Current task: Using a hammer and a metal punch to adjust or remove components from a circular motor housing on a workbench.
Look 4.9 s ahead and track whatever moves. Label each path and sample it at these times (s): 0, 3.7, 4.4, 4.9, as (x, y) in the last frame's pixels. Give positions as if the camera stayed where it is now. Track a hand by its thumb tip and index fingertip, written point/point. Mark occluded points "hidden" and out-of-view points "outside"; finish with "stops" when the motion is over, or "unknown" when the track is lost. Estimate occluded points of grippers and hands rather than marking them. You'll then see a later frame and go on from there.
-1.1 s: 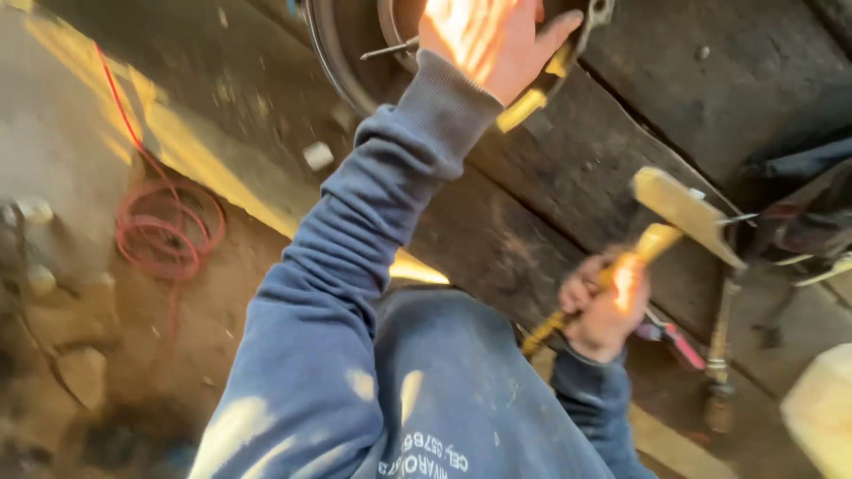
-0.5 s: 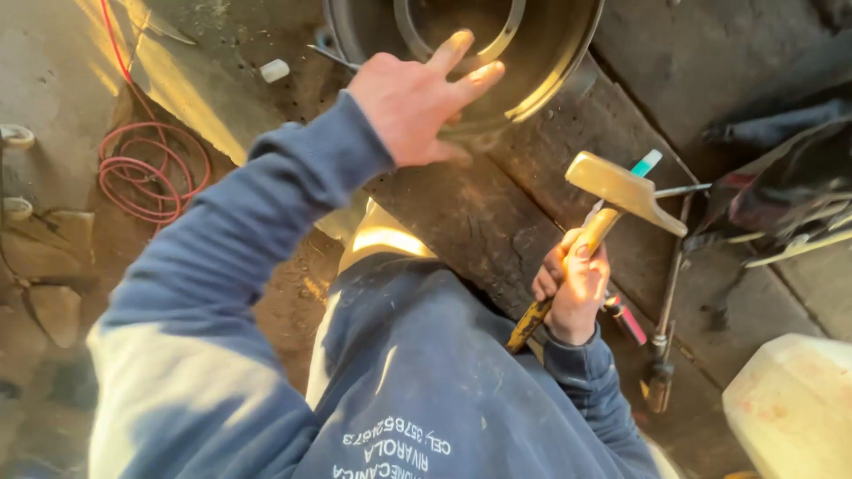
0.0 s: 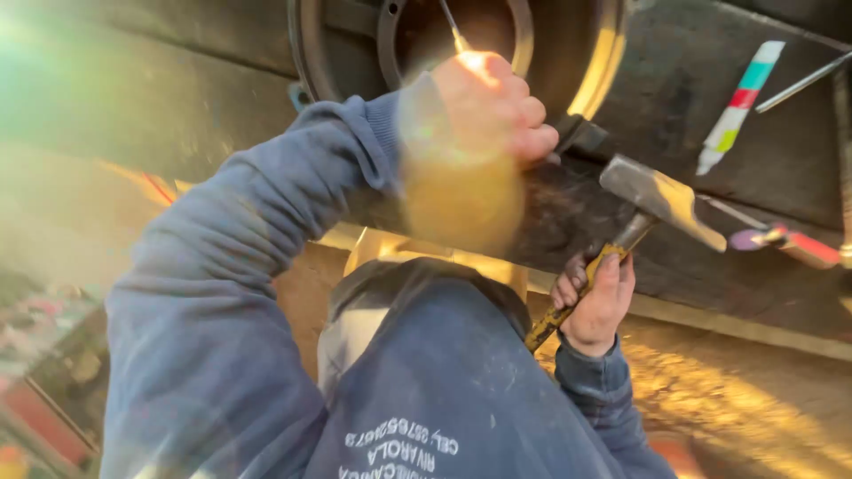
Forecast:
hammer with yellow handle: (626, 242) (496, 266) (479, 281) (473, 270)
round metal motor housing: (455, 40) (263, 34) stops
left hand: (532, 155)/(533, 142) (425, 62)/(423, 63) (422, 65)/(419, 62) (421, 42)/(415, 38)
right hand: (617, 257)/(599, 254) (497, 279)/(472, 261) (493, 292)/(473, 254) (467, 285)/(449, 261)

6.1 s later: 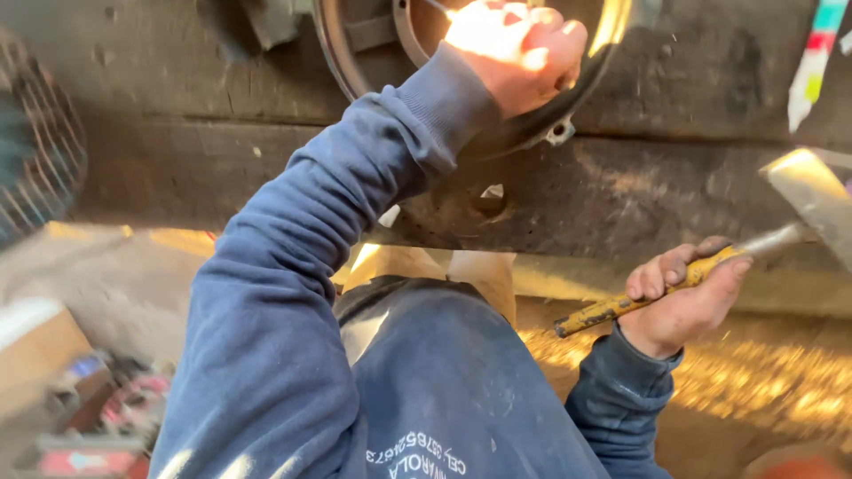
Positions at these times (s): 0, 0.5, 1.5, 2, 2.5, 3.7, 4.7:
hammer with yellow handle: (739, 255) (766, 184) (744, 208) outside outside (672, 226) (619, 248)
thin metal punch: (447, 12) hidden hidden hidden hidden outside hidden
round metal motor housing: (469, 43) (469, 43) (469, 43) (469, 43) (469, 43) outside outside
left hand: (567, 55)/(550, 54) (566, 39)/(560, 40) (576, 17)/(568, 17) unknown
right hand: (756, 268)/(703, 249) (782, 198)/(739, 202) (749, 227)/(706, 220) outside outside (636, 235)/(640, 235) (601, 253)/(587, 246)

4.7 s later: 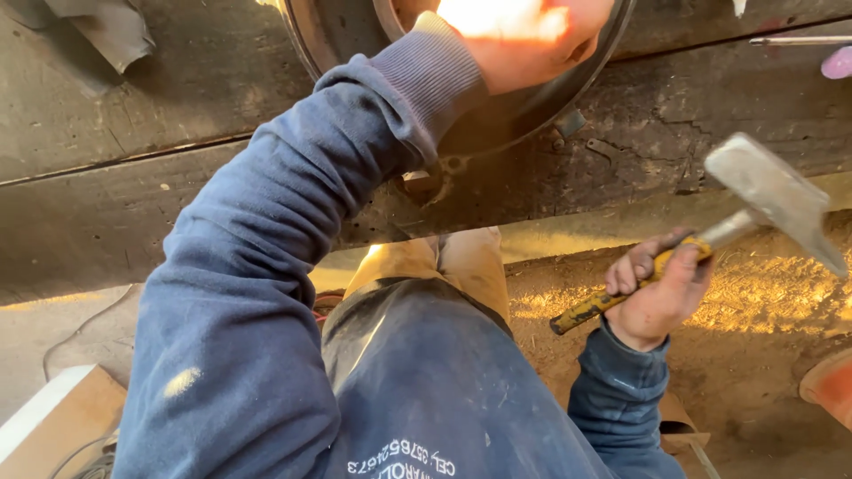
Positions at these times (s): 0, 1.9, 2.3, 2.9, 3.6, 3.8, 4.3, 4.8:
hammer with yellow handle: (712, 239) (724, 251) (727, 200) (751, 201) (807, 224) (741, 200) (759, 210) (828, 230)
left hand: (579, 27)/(576, 17) (574, 7)/(562, 2) outside (560, 2)/(540, 16) (547, 20)/(540, 7) (556, 33)/(554, 15) outside/(541, 4) outside
right hand: (696, 249)/(672, 242) (744, 265)/(687, 242) (749, 214)/(694, 212) (770, 212)/(718, 207) (840, 230)/(767, 214) (764, 208)/(709, 181) (792, 224)/(726, 213) outside

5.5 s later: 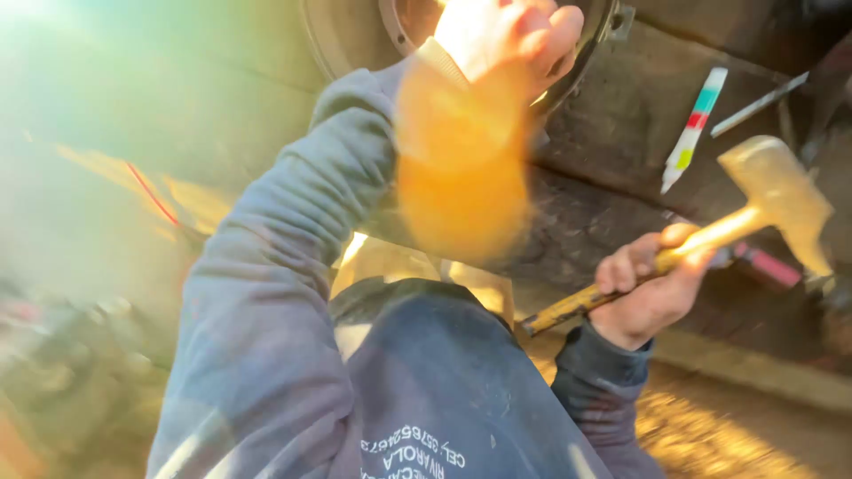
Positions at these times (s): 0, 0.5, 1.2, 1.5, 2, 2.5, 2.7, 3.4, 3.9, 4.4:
hammer with yellow handle: (706, 239) (706, 228) (620, 198) (768, 220) (823, 229) (787, 195) (782, 191) (694, 170) (563, 250) (544, 275)
round metal motor housing: (455, 35) (455, 35) (455, 35) (455, 35) (455, 35) (455, 35) outside (464, 30) (337, 19) (337, 19)
left hand: (567, 56)/(547, 49) (543, 31)/(537, 26) (542, 30)/(527, 27) (544, 23)/(520, 22) (532, 8)/(526, 6) (545, 8)/(528, 10) (603, 1)/(552, 3) (505, 128)/(476, 116) (464, 98)/(450, 93) (460, 96)/(450, 81)
right hand: (723, 257)/(676, 241) (717, 239)/(669, 237) (643, 208)/(590, 196) (781, 234)/(725, 216) outside/(783, 236) (756, 203)/(717, 198) (826, 208)/(747, 207) (689, 178)/(666, 186) (553, 256)/(538, 256) (540, 280)/(522, 274)

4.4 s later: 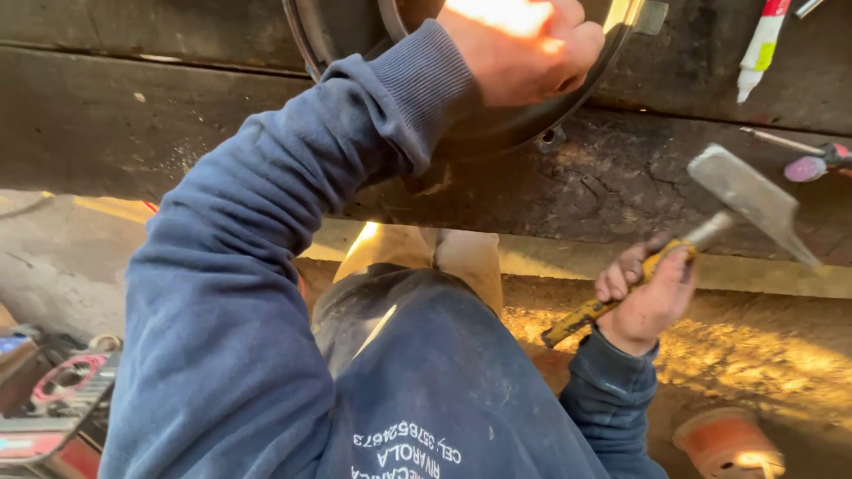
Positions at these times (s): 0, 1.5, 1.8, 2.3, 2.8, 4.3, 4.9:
hammer with yellow handle: (690, 243) (650, 272) (701, 332) (698, 282) (701, 230) (747, 202) (823, 270)
left hand: (571, 67)/(558, 54) (556, 28)/(538, 27) (557, 34)/(540, 29) (559, 21)/(534, 17) unknown
right hand: (687, 250)/(659, 247) (663, 285)/(629, 265) (729, 347)/(699, 300) (699, 289)/(668, 264) (705, 236)/(669, 227) (766, 212)/(707, 201) outside

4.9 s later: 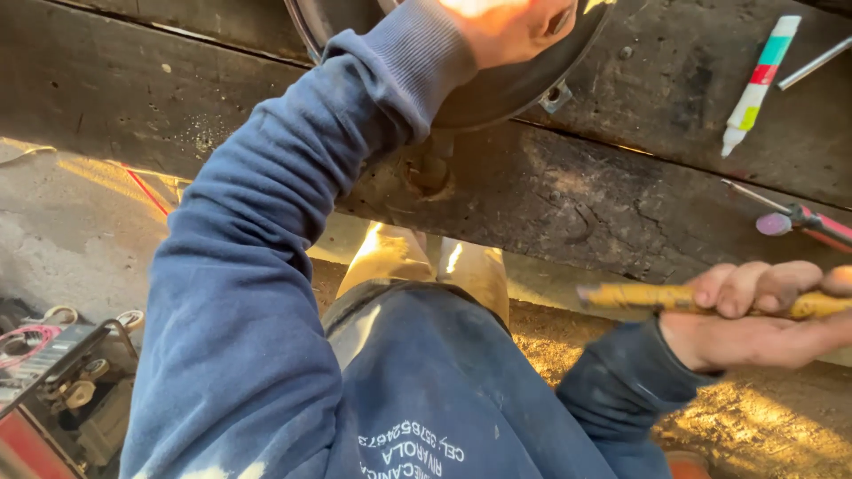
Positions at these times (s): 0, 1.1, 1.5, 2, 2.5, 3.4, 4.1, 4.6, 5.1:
hammer with yellow handle: (779, 303) (683, 219) (633, 241) (565, 269) (544, 263) (497, 252) (483, 204) (491, 302) (483, 339)
thin metal punch: hidden (443, 28) (465, 20) outside outside outside outside hidden hidden
round metal motor housing: (450, 32) (444, 34) (512, 25) (529, 18) outside stops
left hand: (571, 18)/(554, 13) (561, 21)/(556, 18) (539, 142)/(517, 120) (521, 154)/(522, 140) (524, 116)/(519, 107) (548, 96)/(586, 89) (557, 83)/(563, 73) unknown
right hand: outside/(808, 272) (660, 231)/(652, 238) (611, 253)/(605, 251) (550, 275)/(542, 268) (544, 266)/(523, 258) (490, 270)/(475, 244) (481, 255)/(460, 232) (495, 320)/(466, 294) (516, 360)/(491, 334)

